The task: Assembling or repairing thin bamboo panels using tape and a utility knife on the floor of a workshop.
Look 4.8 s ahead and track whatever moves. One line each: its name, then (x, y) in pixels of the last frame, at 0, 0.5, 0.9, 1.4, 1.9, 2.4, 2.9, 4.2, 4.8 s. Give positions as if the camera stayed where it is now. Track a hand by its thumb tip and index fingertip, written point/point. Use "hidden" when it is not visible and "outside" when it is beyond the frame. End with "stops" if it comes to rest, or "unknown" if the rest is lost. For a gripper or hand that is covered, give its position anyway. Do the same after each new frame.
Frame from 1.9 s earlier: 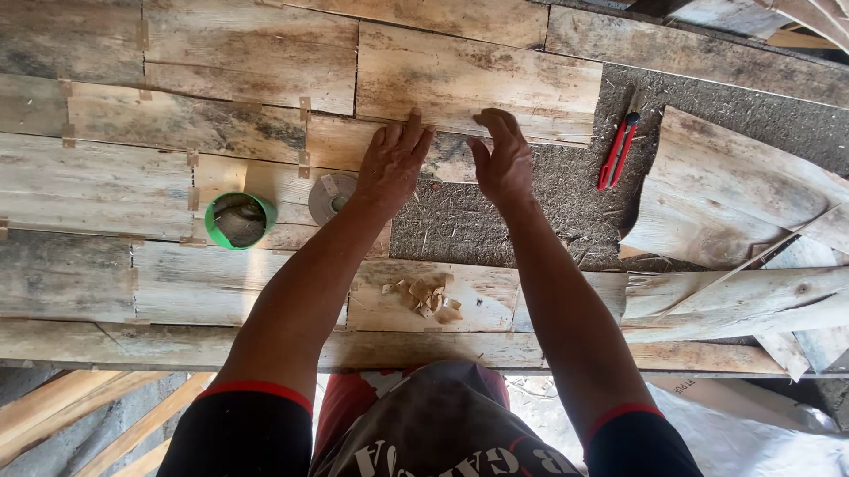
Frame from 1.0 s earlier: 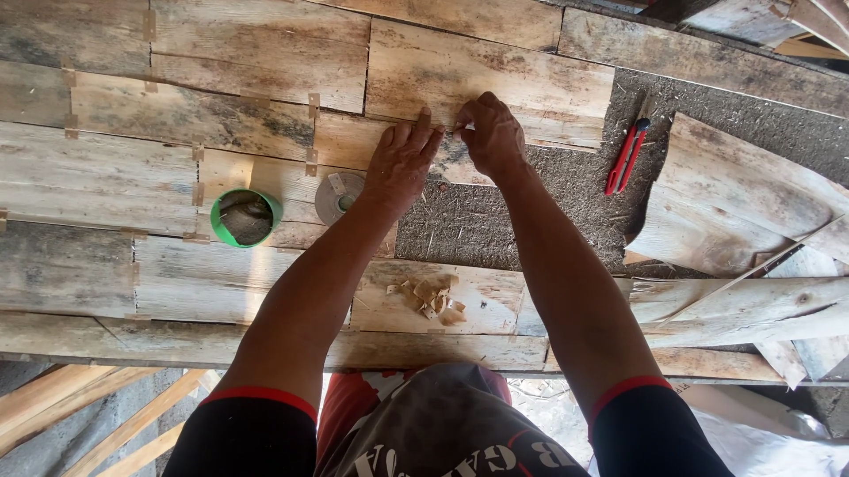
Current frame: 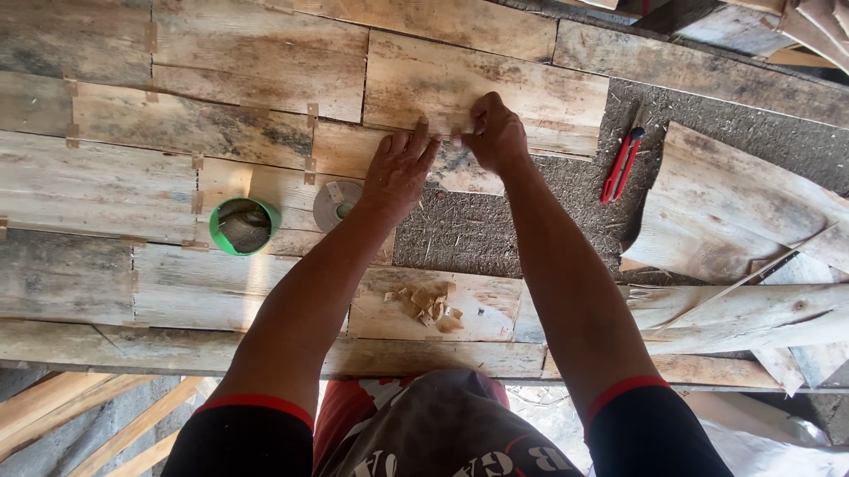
right hand: (453, 142)/(477, 119) (445, 130)/(477, 117) (447, 127)/(478, 117) (445, 131)/(477, 118) (444, 142)/(473, 120) (446, 127)/(476, 116) (446, 150)/(469, 117) (448, 114)/(474, 115) (444, 143)/(470, 116)

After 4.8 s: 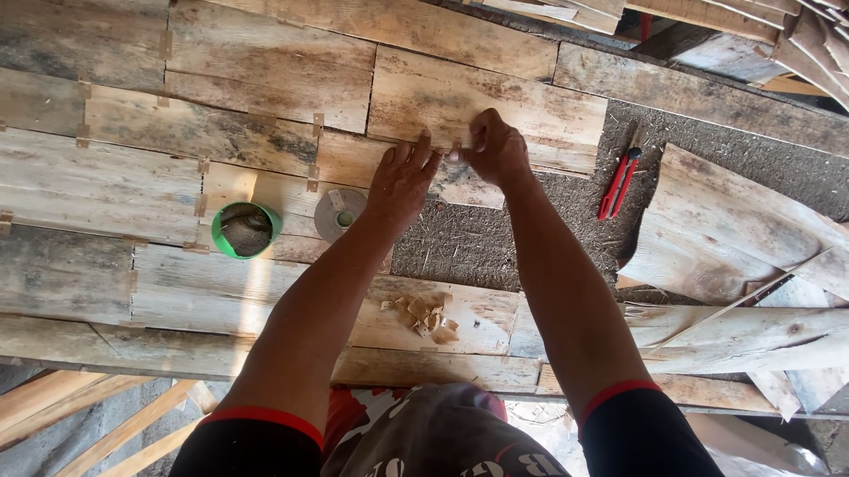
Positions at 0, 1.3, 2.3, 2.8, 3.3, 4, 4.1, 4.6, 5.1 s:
small brown tape strip: hidden hidden hidden hidden hidden hidden hidden (467, 327) (351, 300)
left hand: (414, 179)/(440, 147) (418, 178)/(441, 145) (415, 178)/(433, 146) (421, 170)/(418, 164) (416, 188)/(429, 158) (343, 335)/(335, 337) (342, 344)/(335, 342) (351, 346)/(343, 338) (352, 302)/(346, 287)
right hand: (450, 157)/(476, 132) (449, 148)/(479, 133) (454, 206)/(473, 172) (487, 335)/(500, 318) (487, 341)/(500, 323) (452, 310)/(443, 302) (450, 310)/(442, 307) (472, 325)/(470, 322) (356, 298)/(356, 295)

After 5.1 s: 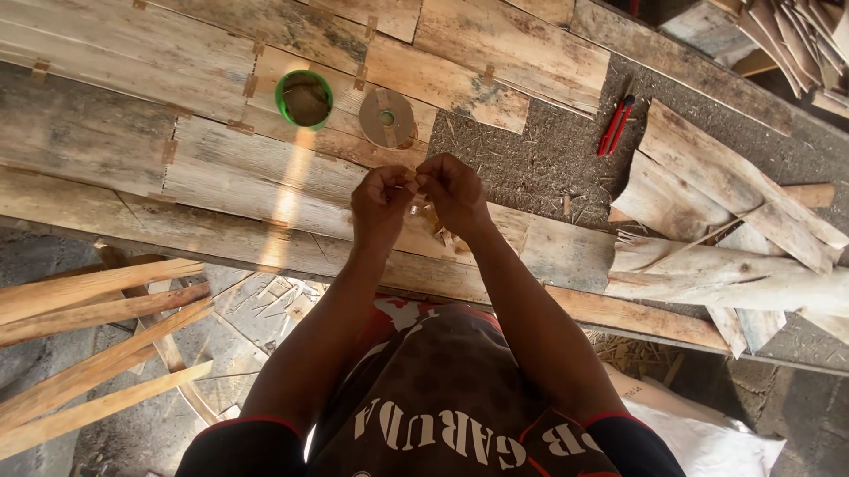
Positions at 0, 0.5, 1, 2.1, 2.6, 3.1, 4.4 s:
small brown tape strip: (414, 182) (355, 138) (307, 108) (308, 99) (296, 95) (304, 106) (595, 66)
left hand: (415, 182)/(408, 172) (354, 135)/(346, 139) (308, 101)/(301, 104) (292, 96)/(273, 84) (289, 96)/(269, 77) (293, 106)/(273, 92) (584, 69)/(578, 57)
right hand: (419, 179)/(420, 175) (364, 138)/(363, 135) (323, 98)/(329, 79) (323, 94)/(336, 71) (312, 88)/(337, 60) (316, 101)/(349, 86) (607, 63)/(601, 67)

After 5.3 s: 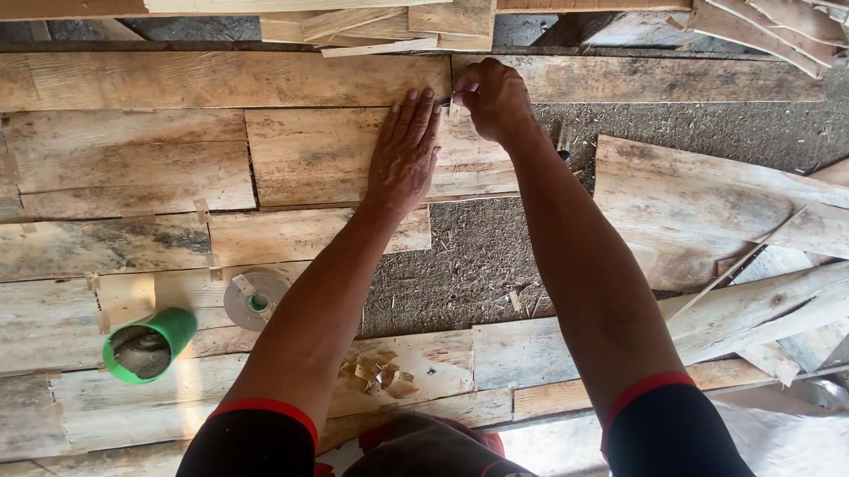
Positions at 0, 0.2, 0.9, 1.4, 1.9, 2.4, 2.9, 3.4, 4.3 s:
left hand: (440, 148)/(437, 101) (434, 147)/(445, 103) (420, 143)/(447, 105) (415, 146)/(446, 108) (420, 144)/(445, 107) (431, 146)/(430, 101) stops
right hand: (456, 98)/(461, 98) (459, 87)/(456, 93) (451, 89)/(454, 91) (441, 87)/(464, 88) (443, 99)/(464, 91) (435, 85)/(459, 81) (443, 115)/(466, 64) (437, 95)/(473, 81) (470, 161)/(480, 130)

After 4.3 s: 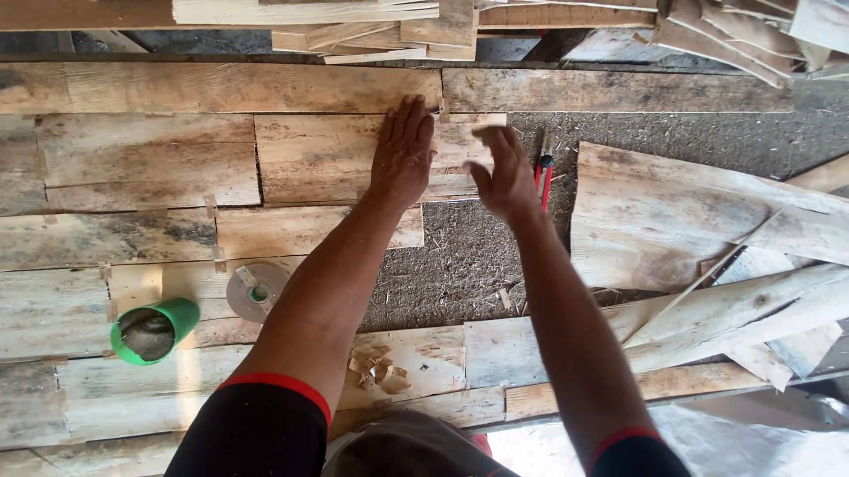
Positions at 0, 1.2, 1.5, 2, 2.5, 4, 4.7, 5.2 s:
small brown tape strip: hidden hidden hidden (259, 381) (194, 372) (181, 331) (140, 349) (148, 344)
left hand: (431, 149)/(428, 110) (232, 394)/(243, 390) (242, 388)/(253, 386) (257, 372)/(251, 357) (178, 378)/(158, 368) (158, 320)/(125, 322) (133, 350)/(109, 344) (131, 355)/(102, 353)
right hand: (465, 161)/(473, 133) (331, 363)/(316, 359) (308, 370)/(308, 367) (266, 395)/(256, 392) (208, 366)/(215, 360) (187, 334)/(185, 323) (153, 340)/(160, 320) (160, 331)/(188, 304)

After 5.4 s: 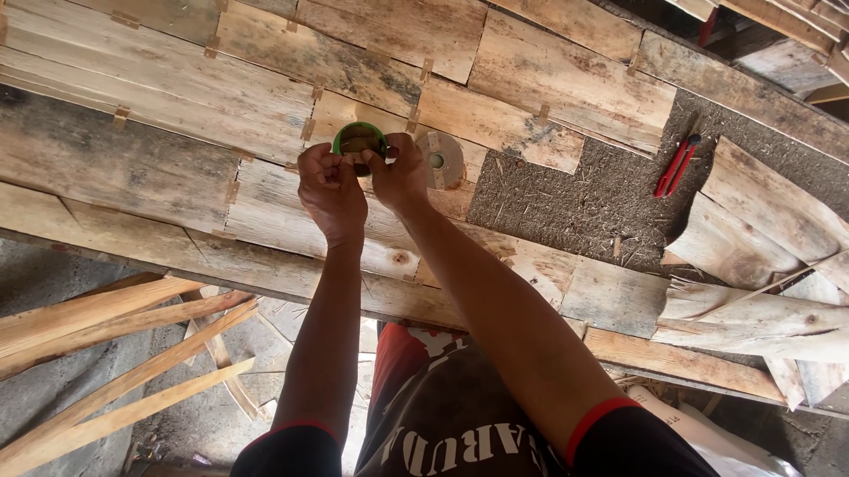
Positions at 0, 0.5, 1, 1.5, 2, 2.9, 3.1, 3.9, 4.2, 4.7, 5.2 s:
small brown tape strip: (353, 158) (355, 153) (488, 141) (674, 88) (682, 47) (655, 51) (653, 53) (632, 67) (643, 62) stops
left hand: (346, 157)/(329, 144) (344, 157)/(325, 146) (483, 139)/(467, 124) (625, 109)/(633, 79) (655, 79)/(683, 49) (651, 80)/(666, 45) (656, 79)/(672, 37) (652, 81)/(665, 35) (657, 78)/(671, 32) (665, 63)/(670, 27) (666, 65)/(673, 26)
right hand: (367, 153)/(385, 142) (390, 137)/(396, 133) (502, 142)/(496, 149) (690, 89)/(685, 99) (699, 43)/(695, 46) (671, 36)/(670, 55) (669, 35)/(665, 58) (653, 53)/(657, 73) (654, 56)/(683, 59) (660, 52)/(684, 59) (663, 53)/(683, 57)

